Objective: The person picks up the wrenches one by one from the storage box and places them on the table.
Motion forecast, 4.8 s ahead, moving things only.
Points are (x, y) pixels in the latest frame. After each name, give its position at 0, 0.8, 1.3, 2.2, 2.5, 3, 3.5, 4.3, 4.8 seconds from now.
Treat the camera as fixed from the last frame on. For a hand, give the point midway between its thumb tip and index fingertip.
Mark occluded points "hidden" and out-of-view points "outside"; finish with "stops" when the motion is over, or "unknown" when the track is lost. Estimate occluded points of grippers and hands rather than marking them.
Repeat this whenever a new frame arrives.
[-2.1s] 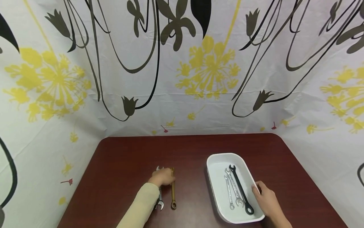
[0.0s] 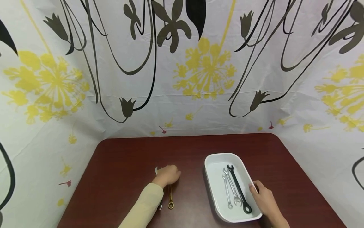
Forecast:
left hand: (181, 175) (211, 170) (222, 172) (227, 182) (229, 184) (228, 185) (229, 186) (226, 185) (225, 185)

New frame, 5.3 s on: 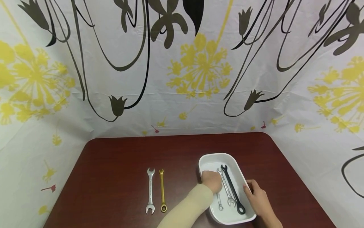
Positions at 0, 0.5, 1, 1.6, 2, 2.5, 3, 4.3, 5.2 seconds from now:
small silver combination wrench: (218, 195) (217, 195) (215, 198) (212, 202) (218, 193) (222, 188) (222, 182) (194, 178) (174, 188)
left hand: (220, 185) (221, 184) (220, 185) (221, 186) (223, 183) (225, 178) (223, 171) (196, 166) (178, 174)

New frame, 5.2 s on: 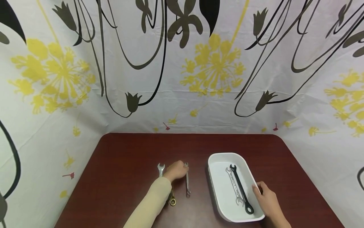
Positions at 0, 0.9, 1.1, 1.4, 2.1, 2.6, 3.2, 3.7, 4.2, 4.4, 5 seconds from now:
small silver combination wrench: (187, 180) (183, 185) (182, 186) (183, 186) (188, 181) stops
left hand: (188, 170) (184, 175) (183, 175) (183, 176) (195, 167) (217, 163) (237, 169) (238, 176) (238, 178) (237, 179) (235, 179)

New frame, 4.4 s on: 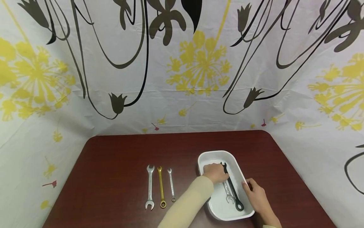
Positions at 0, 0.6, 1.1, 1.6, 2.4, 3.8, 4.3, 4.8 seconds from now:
medium silver open-ended wrench: (225, 185) (225, 185) (225, 184) (224, 185) (219, 187) (217, 185) (221, 182) (220, 175)
left hand: (227, 177) (225, 178) (226, 177) (224, 180) (222, 181) (221, 179) (222, 176) (221, 167)

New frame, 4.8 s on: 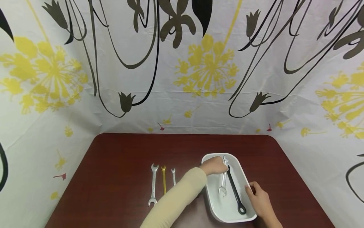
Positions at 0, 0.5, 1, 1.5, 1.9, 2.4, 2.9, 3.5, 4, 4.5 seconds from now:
medium silver open-ended wrench: (224, 176) (209, 164) (196, 166) (186, 174) (178, 179) (172, 181) (172, 178) (175, 178) (174, 174) (174, 174)
left hand: (225, 169) (215, 158) (204, 159) (193, 166) (187, 171) (184, 174) (184, 173) (185, 174) (185, 173) (188, 168)

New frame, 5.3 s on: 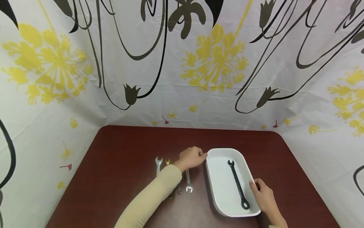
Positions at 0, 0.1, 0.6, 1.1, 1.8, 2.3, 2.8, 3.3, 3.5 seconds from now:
left hand: (206, 158) (210, 159) (226, 160) (236, 160) (248, 168) (250, 170) (249, 173) (246, 174) (245, 174)

